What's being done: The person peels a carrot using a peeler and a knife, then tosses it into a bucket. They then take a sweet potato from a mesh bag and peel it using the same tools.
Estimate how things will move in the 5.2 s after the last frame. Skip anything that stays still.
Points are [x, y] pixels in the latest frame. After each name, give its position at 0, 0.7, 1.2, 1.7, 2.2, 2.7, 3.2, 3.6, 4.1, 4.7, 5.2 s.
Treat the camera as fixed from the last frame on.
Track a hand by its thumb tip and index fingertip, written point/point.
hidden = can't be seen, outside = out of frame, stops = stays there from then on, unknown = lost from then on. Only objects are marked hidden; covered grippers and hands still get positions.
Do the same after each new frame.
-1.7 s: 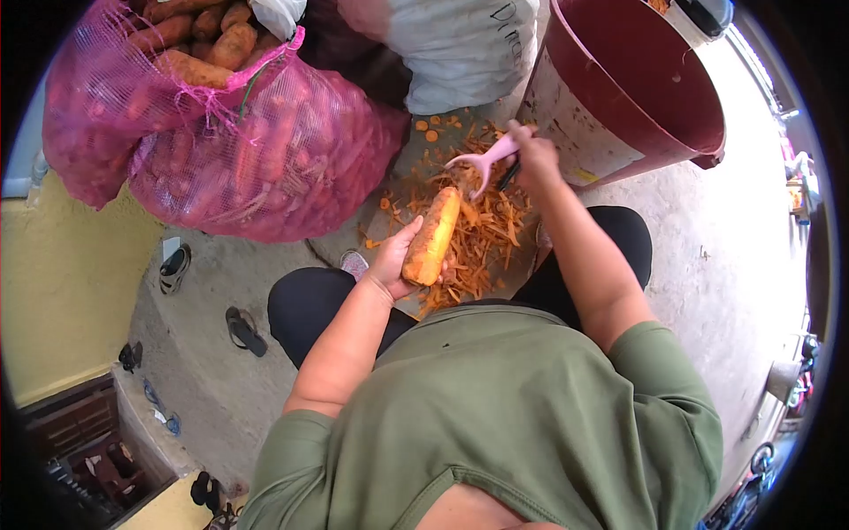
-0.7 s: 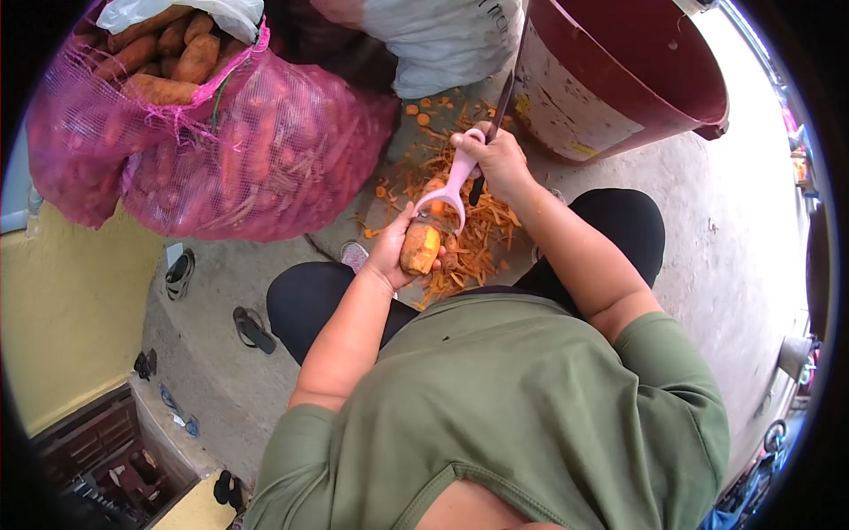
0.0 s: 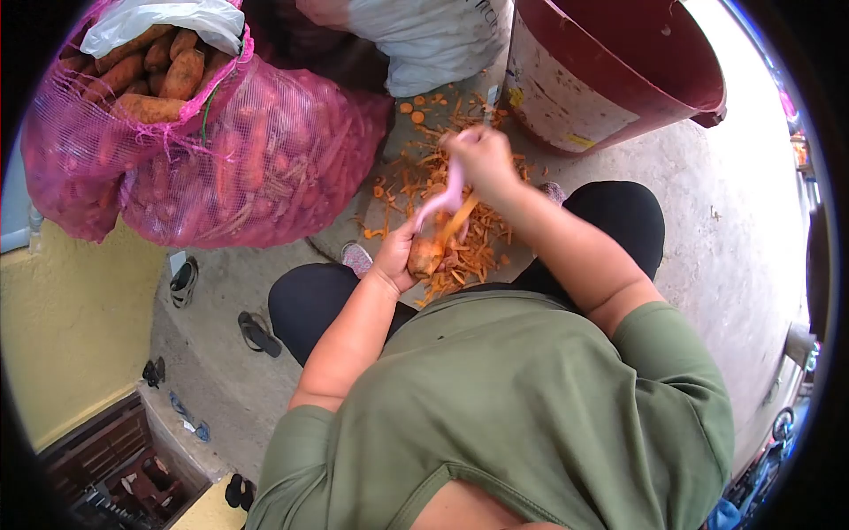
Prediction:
pink Y-shaped peeler: [450, 195] [459, 178] [445, 224] [480, 159] [452, 204] [447, 228] [463, 186] [485, 158] [473, 170] [448, 225] [487, 152]
black-handled knife: [488, 114] [502, 124] [473, 139] [515, 118] [492, 130] [470, 141] [499, 120] [504, 162] [512, 120] [468, 143] [530, 113]
right hand: [447, 140]/[458, 142] [464, 131]/[468, 143] [437, 164]/[447, 168] [490, 113]/[495, 121] [449, 147]/[457, 153] [436, 169]/[446, 174] [462, 137]/[467, 143] [498, 113]/[503, 120] [485, 123]/[488, 130] [440, 163]/[450, 168] [501, 112]/[504, 124]

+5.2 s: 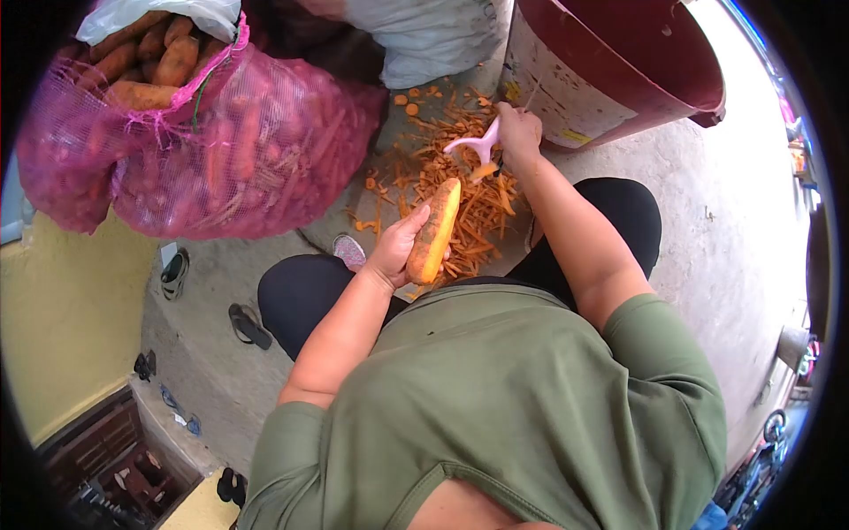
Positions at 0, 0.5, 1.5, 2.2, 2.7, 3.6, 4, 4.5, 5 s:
large orange carrot: [434, 232] [430, 223] [428, 221] [440, 230] [433, 228] [437, 237] [434, 230] [427, 219] [432, 212]
pink Y-shaped peeler: [482, 144] [442, 216] [449, 192] [479, 142] [457, 171] [466, 162] [480, 141] [445, 196] [443, 196]
black-handled knife: [527, 106] [462, 137] hidden [524, 106] [496, 109] [500, 106] [525, 105] [484, 118] [459, 130]
left hand: [421, 205]/[446, 215] [413, 198]/[440, 206] [412, 198]/[438, 205] [418, 206]/[442, 215] [412, 203]/[440, 210] [438, 219]/[447, 208] [431, 211]/[442, 209] [404, 196]/[433, 202] [409, 201]/[428, 198]
right hand: [497, 105]/[499, 116] [433, 153]/[443, 160] [445, 132]/[454, 142] [490, 102]/[495, 114] [461, 117]/[470, 127] [469, 111]/[477, 121] [493, 93]/[497, 107] [439, 134]/[448, 145] [440, 137]/[450, 147]

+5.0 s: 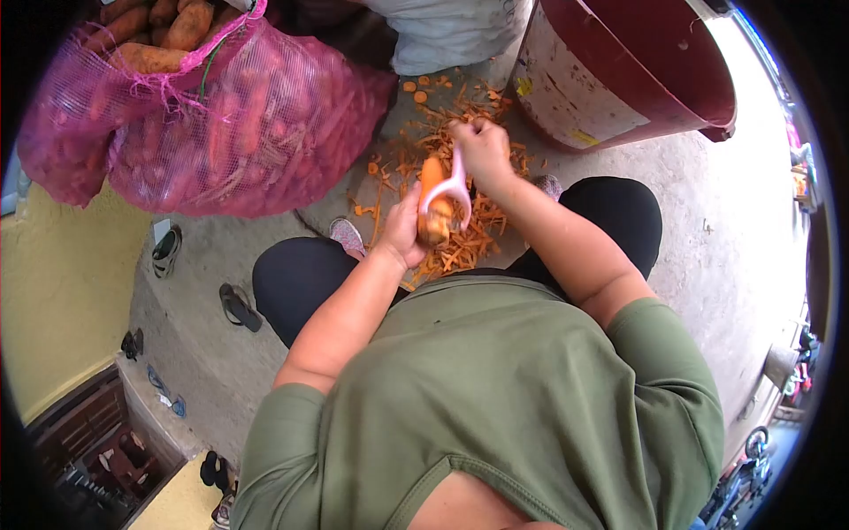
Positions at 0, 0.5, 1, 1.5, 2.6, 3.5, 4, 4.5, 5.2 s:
large orange carrot: [434, 201] [476, 145] [476, 145] [471, 142] [399, 218] [429, 238] [423, 236] [406, 218] [444, 218]
pink Y-shaped peeler: [452, 184] [519, 138] [503, 184] hidden hidden [519, 213] [486, 185] [501, 252] [508, 251]
black-handled knife: [474, 119] [559, 105] [483, 137] [476, 133] [423, 163] [485, 155] [530, 109] [438, 205] [437, 201]
left hand: [418, 186]/[437, 185] [419, 185]/[414, 184] [398, 165]/[400, 165] [401, 153]/[405, 154] [419, 220]/[416, 216] [449, 253]/[446, 233] [451, 246]/[440, 217] [424, 226]/[416, 208] [455, 227]/[441, 201]
right hand: [454, 125]/[463, 136] [535, 101]/[535, 113] [494, 147]/[497, 148] [475, 150]/[485, 151] [449, 187]/[456, 174] [481, 179]/[493, 170] [481, 108]/[487, 119] [449, 234]/[457, 223] [472, 232]/[474, 215]

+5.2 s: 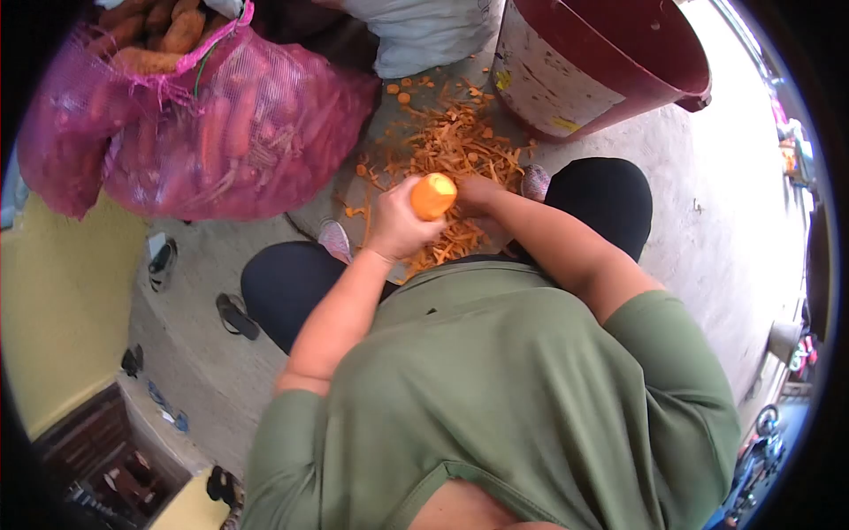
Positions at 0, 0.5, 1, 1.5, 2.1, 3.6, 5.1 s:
large orange carrot: [430, 203] [410, 199] [408, 199] [410, 200] [415, 204] [407, 186] [412, 197]
pink Y-shaped peeler: [495, 229] [500, 228] [495, 218] [499, 234] [503, 223] [508, 228] [493, 207]
black-handled knife: [422, 186] [421, 184] [445, 181] [425, 188] [464, 179] [462, 187] [475, 139]
left hand: [441, 208]/[425, 185] [425, 214]/[414, 191] [420, 213]/[410, 189] [423, 217]/[414, 192] [436, 213]/[429, 193] [417, 216]/[403, 195] [408, 172]/[421, 184]
right hand: [460, 220]/[461, 203] [446, 213]/[451, 197] [448, 200]/[453, 191] [448, 218]/[454, 207] [475, 209]/[479, 197] [457, 206]/[470, 198] [457, 167]/[464, 170]

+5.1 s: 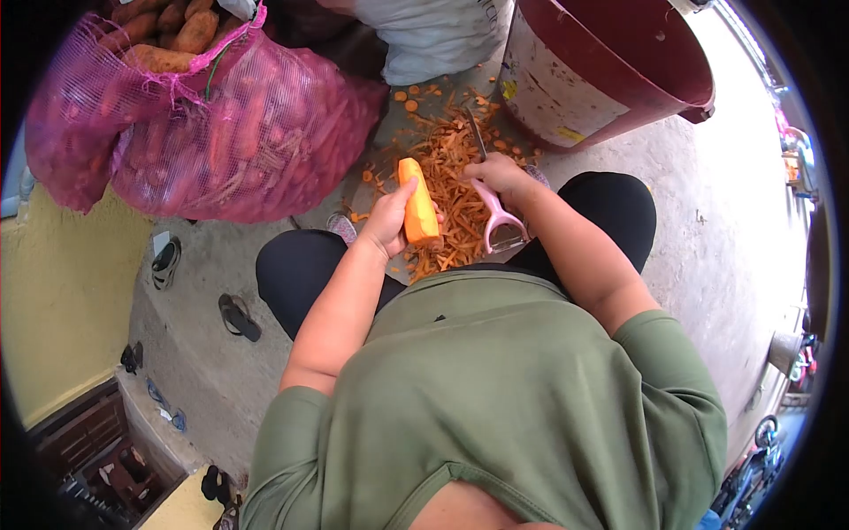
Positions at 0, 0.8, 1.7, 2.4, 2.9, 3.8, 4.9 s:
large orange carrot: [418, 204] [612, 26] hidden hidden hidden hidden hidden
pink Y-shaped peeler: [497, 216] [497, 217] [484, 201] [460, 156] [472, 146] [477, 157] [477, 158]
black-handled knife: [482, 148] [482, 147] [486, 131] [504, 95] [519, 100] hidden hidden
thick brownish carrot: [161, 60] [161, 60] [162, 20] [433, 215] [438, 219] [427, 217] [423, 219]
left hand: [415, 180]/[427, 191] outside [154, 31]/[138, 10] [419, 178]/[449, 189] [422, 190]/[448, 205] [418, 191]/[442, 201] [410, 187]/[436, 193]
right hand: [463, 175]/[470, 178] [465, 177]/[473, 178] [467, 156]/[476, 161] [464, 101]/[468, 111] [486, 98]/[494, 105] [487, 107]/[496, 111] [497, 94]/[502, 110]

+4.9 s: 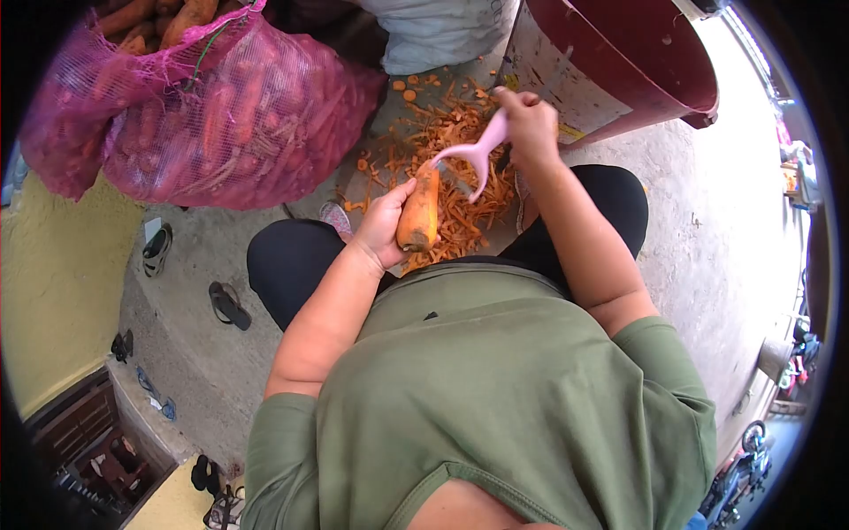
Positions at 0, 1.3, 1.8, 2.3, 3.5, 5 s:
pink Y-shaped peeler: [478, 151] [473, 154] [449, 202] [443, 204] [452, 185] [449, 202]
thick brownish carrot: [421, 211] [426, 222] [425, 213] [429, 224] [430, 231] [425, 216]
left hand: [408, 177]/[434, 185] [415, 192]/[440, 202] [419, 185]/[444, 191] [416, 190]/[443, 200] [419, 190]/[449, 205] [415, 185]/[443, 192]
right hand: [501, 87]/[505, 104] [481, 94]/[491, 109] [445, 128]/[460, 136] [439, 130]/[452, 138] [449, 122]/[462, 131] [438, 131]/[454, 141]

